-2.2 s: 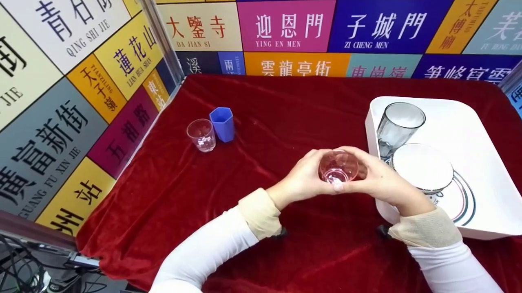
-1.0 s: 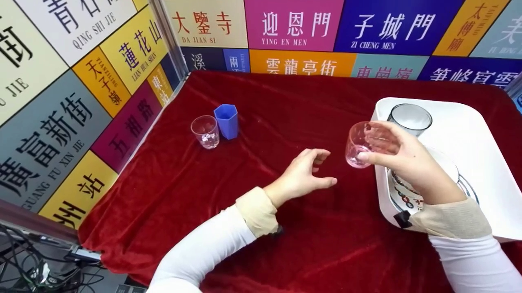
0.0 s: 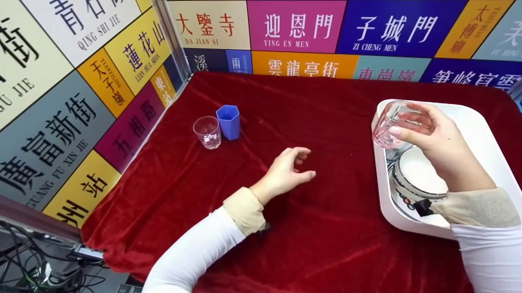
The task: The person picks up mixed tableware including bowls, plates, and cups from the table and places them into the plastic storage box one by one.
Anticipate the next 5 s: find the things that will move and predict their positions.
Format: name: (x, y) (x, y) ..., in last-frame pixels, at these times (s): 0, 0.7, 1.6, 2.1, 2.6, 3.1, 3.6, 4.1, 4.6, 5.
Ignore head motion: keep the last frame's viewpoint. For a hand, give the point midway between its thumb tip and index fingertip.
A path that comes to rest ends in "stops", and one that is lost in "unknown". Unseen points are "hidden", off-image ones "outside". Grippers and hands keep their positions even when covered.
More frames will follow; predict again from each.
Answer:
pink transparent cup: (393, 125) (409, 113) (423, 110) (415, 119) (408, 126) (407, 126) (407, 127) (406, 127) (401, 135) (398, 138)
left hand: (317, 159) (300, 155) (283, 150) (274, 148) (264, 145) (257, 142) (251, 140) (243, 136) (238, 136) (233, 136)
right hand: (403, 114) (419, 102) (429, 97) (422, 104) (419, 111) (418, 112) (418, 113) (417, 113) (418, 112) (421, 108)

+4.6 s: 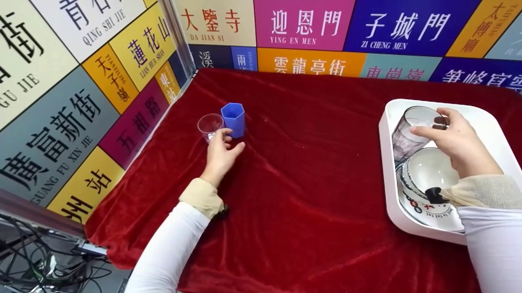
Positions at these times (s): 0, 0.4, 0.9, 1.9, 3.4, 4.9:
left hand: (243, 135) (238, 134) (233, 133) (225, 131) (216, 126) (225, 133)
right hand: (428, 112) (432, 109) (431, 109) (417, 123) (401, 133) (391, 140)

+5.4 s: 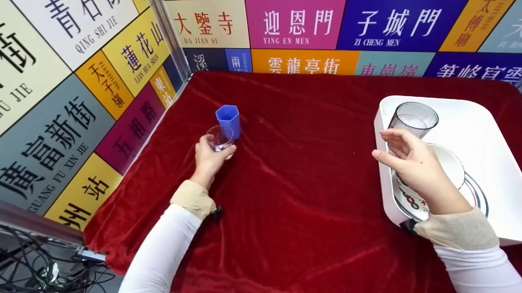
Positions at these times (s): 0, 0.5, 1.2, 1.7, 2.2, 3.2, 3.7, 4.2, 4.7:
small clear cup: (220, 140) (237, 141) (267, 144) (285, 147) (296, 150) (313, 157) (321, 160) (324, 162) (327, 162)
left hand: (229, 139) (244, 139) (275, 143) (292, 147) (304, 149) (320, 156) (327, 160) (329, 162) (331, 162)
right hand: (381, 138) (372, 142) (369, 145) (363, 147) (352, 148) (333, 154) (329, 155) stops

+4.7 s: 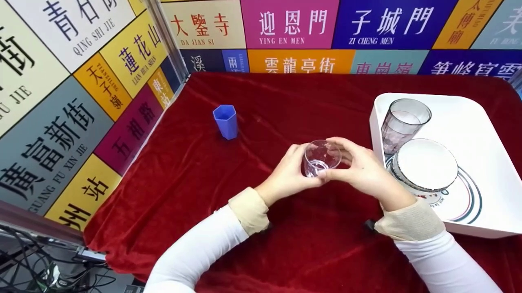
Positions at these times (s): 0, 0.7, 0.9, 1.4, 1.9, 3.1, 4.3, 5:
small clear cup: (322, 159) (338, 149) (345, 145) (360, 141) (372, 137) (387, 128) (420, 105) (421, 99)
left hand: (326, 159) (315, 157) (311, 156) (305, 153) (295, 150) (282, 142) (269, 138) (260, 136)
right hand: (326, 153) (344, 140) (351, 136) (367, 129) (380, 125) (397, 115) (428, 91) (429, 84)

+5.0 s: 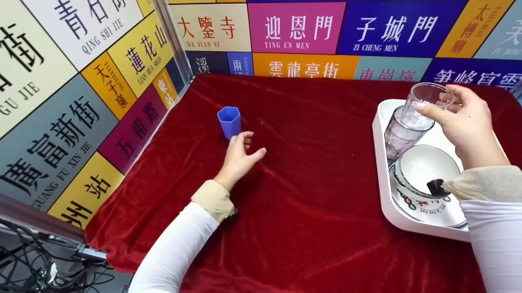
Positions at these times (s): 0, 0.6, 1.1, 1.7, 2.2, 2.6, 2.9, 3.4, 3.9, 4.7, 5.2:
small clear cup: (426, 106) (410, 125) stops
blue hexagonal cup: (230, 123) (230, 123) (230, 123) (229, 122) (229, 123) (228, 123) (229, 122) (233, 122) (246, 126) (270, 130) (290, 144)
left hand: (264, 139) (255, 134) (245, 130) (235, 124) (236, 121) (237, 120) (237, 120) (241, 122) (255, 126) (279, 130) (299, 141)
right hand: (434, 91) (422, 107) (421, 113) (421, 113) (424, 114) (425, 120) (426, 123) (425, 127) (418, 128) (399, 133) (384, 137)

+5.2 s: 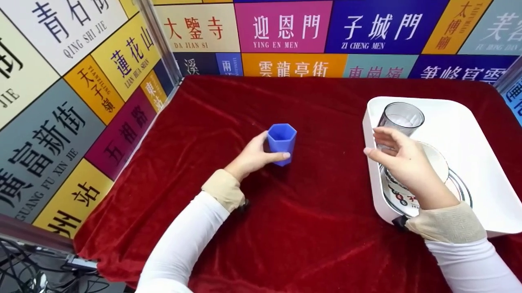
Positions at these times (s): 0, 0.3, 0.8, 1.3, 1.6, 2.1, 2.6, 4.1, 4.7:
blue hexagonal cup: (281, 144) (286, 146) (303, 153) (317, 157) (327, 160) (333, 162) (355, 145) (421, 102) (417, 102)
left hand: (291, 141) (295, 144) (309, 152) (324, 159) (334, 162) (340, 165) (328, 161) (315, 164) (314, 165)
right hand: (374, 135) (367, 134) (345, 143) (339, 148) (339, 150) (339, 154) (365, 133) (434, 88) (428, 88)

